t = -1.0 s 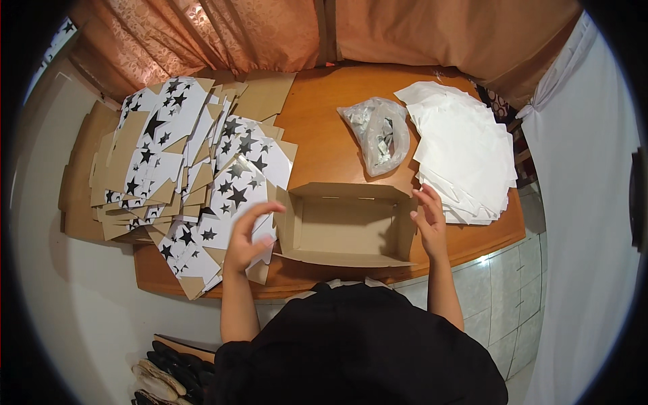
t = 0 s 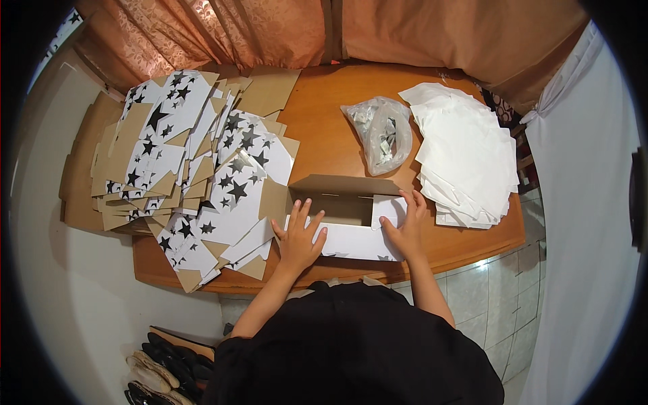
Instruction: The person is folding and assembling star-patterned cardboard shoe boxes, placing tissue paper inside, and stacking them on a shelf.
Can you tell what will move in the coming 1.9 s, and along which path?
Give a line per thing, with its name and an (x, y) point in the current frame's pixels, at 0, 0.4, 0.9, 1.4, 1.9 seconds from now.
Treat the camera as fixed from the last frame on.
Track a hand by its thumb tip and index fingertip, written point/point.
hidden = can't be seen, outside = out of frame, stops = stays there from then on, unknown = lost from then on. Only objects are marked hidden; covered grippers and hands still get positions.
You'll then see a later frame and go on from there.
left hand: (323, 230)/(321, 216) (323, 229)/(322, 223) (271, 211)/(242, 197) (299, 212)/(285, 195) (318, 208)/(291, 178)
right hand: (385, 219)/(400, 195) (383, 219)/(400, 190) (397, 211)/(395, 191) (396, 208)/(396, 188) (381, 214)/(396, 195)

